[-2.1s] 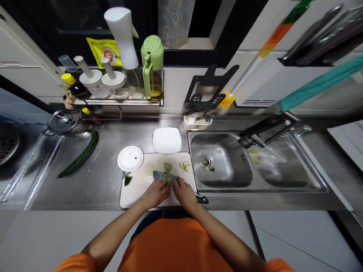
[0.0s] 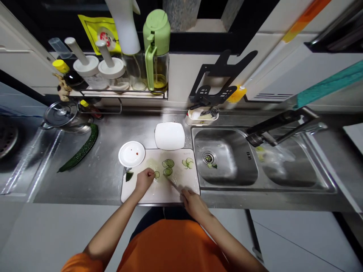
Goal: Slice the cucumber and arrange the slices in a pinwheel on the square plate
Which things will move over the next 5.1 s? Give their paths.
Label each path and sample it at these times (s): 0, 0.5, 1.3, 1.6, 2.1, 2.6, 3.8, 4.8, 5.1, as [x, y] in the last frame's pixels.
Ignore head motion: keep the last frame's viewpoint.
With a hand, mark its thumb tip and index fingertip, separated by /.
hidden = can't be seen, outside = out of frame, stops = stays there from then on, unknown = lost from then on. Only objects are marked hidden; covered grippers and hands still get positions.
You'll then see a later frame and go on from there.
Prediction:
kitchen knife with black handle: [178, 188] [170, 190] [169, 187] [171, 189] [175, 191] [175, 191] [175, 190] [169, 187] [170, 188]
thin cucumber slice: [157, 175] [156, 174] [156, 174] [157, 174] [148, 168] hidden [148, 168] stops
thin cucumber slice: hidden hidden hidden hidden [165, 164] [165, 164] [159, 173] stops
left hand: [153, 175]/[154, 175] [152, 174]/[154, 172] [151, 174]/[153, 172] [151, 174]/[151, 171] [144, 170]/[145, 168] [152, 167]/[154, 162] [155, 172]/[156, 173] stops
right hand: [185, 196]/[181, 195] [179, 196]/[174, 194] [177, 193]/[172, 191] [181, 196]/[176, 195] [190, 203]/[181, 198] [190, 203]/[181, 198] [191, 202]/[182, 198] [179, 192]/[174, 192] [180, 194]/[174, 191]

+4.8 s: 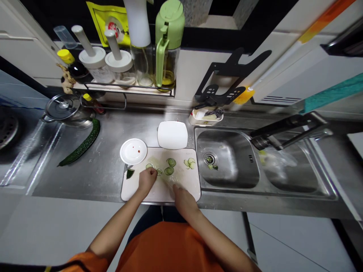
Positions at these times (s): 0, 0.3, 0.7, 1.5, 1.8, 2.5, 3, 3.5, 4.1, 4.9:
kitchen knife with black handle: [170, 186] [171, 188] [175, 189] [175, 190] [176, 191] [177, 190] [177, 189] [173, 187] [173, 189] [177, 190]
thin cucumber slice: [159, 172] [159, 172] [157, 170] [151, 168] [149, 167] [149, 167] [149, 167] [149, 167] [149, 167] hidden
thin cucumber slice: hidden hidden hidden [168, 172] [169, 172] [169, 171] [160, 174] [160, 173] [160, 173] [150, 166]
left hand: [155, 172]/[156, 174] [155, 172]/[156, 174] [153, 171]/[154, 173] [159, 169]/[161, 164] [166, 171]/[169, 168] [166, 171]/[168, 171] [157, 173]/[159, 175] [156, 173]/[157, 175] [156, 173]/[157, 174] [146, 167]/[147, 166]
right hand: [181, 192]/[175, 191] [181, 194]/[175, 191] [189, 202]/[179, 194] [189, 203]/[179, 193] [189, 202]/[181, 196] [189, 201]/[181, 196] [191, 202]/[182, 197] [182, 194]/[176, 192] [183, 198]/[177, 194] [192, 205]/[182, 195]

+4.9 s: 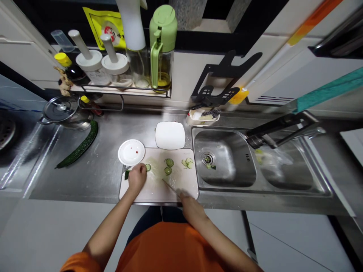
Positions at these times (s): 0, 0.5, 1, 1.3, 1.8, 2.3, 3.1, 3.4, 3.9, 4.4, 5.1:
thin cucumber slice: [168, 171] [168, 171] [168, 171] [167, 171] [158, 173] [158, 173] [158, 173] [156, 172] [148, 167] stops
left hand: [144, 167]/[145, 167] [166, 170]/[166, 166] [168, 170]/[167, 169] [166, 171]/[167, 171] [154, 173]/[156, 172] [153, 173]/[155, 173] [154, 173]/[155, 174] [153, 171]/[154, 173] [144, 168]/[145, 167] [165, 171]/[168, 168] [168, 171]/[169, 169]
right hand: [190, 204]/[180, 195] [189, 203]/[181, 198] [189, 203]/[180, 195] [188, 203]/[180, 195] [190, 203]/[180, 196] [179, 193]/[174, 190] [180, 196]/[175, 192] [187, 201]/[178, 193] [187, 202]/[178, 192] [186, 202]/[179, 196] [186, 201]/[179, 197]

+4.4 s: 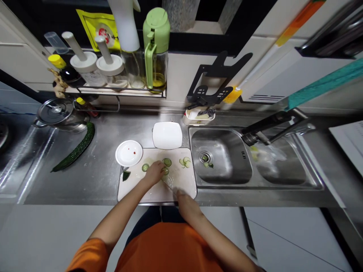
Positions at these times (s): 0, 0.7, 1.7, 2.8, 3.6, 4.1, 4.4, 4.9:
thin cucumber slice: [165, 172] [166, 171] [158, 171] [158, 170] [146, 166] stops
left hand: [163, 170]/[166, 168] [166, 171]/[167, 169] [154, 170]/[155, 172] [154, 170]/[155, 172] [142, 168]/[143, 167] [163, 162]/[165, 156] [166, 162]/[170, 160] [166, 163]/[167, 163]
right hand: [185, 201]/[178, 195] [184, 200]/[178, 196] [183, 194]/[177, 191] [181, 193]/[176, 189] [186, 197]/[179, 189] stops

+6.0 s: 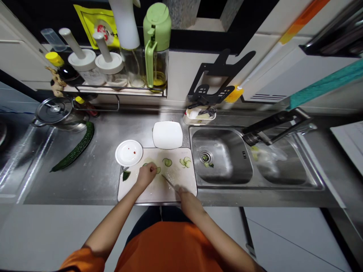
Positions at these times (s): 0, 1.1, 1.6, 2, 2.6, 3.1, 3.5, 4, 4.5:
thin cucumber slice: [158, 170] [158, 172] [158, 173] [156, 171] [147, 166] stops
left hand: [155, 170]/[156, 170] [153, 173]/[155, 174] [153, 173]/[155, 175] [153, 172]/[154, 173] [144, 166]/[144, 163] [164, 161]/[167, 157] [163, 162]/[166, 160] [163, 161]/[164, 162] [162, 161]/[163, 160]
right hand: [188, 198]/[179, 192] [179, 193]/[174, 190] [179, 195]/[174, 191] [188, 203]/[179, 196] stops

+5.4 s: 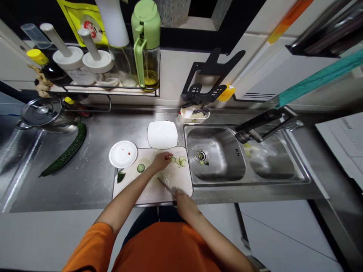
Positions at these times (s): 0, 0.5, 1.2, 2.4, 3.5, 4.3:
thin cucumber slice: [173, 159] [180, 156] stops
thin cucumber slice: hidden hidden [164, 163] [153, 173] [153, 173] [142, 167]
left hand: [169, 160]/[172, 157] [165, 161]/[168, 157] [163, 164]/[163, 164] [149, 172]/[151, 173] [150, 172]/[151, 174] [139, 167]/[140, 163]
right hand: [185, 202]/[176, 193] [184, 202]/[176, 192] [184, 201]/[176, 192] [175, 192]/[168, 186] unknown

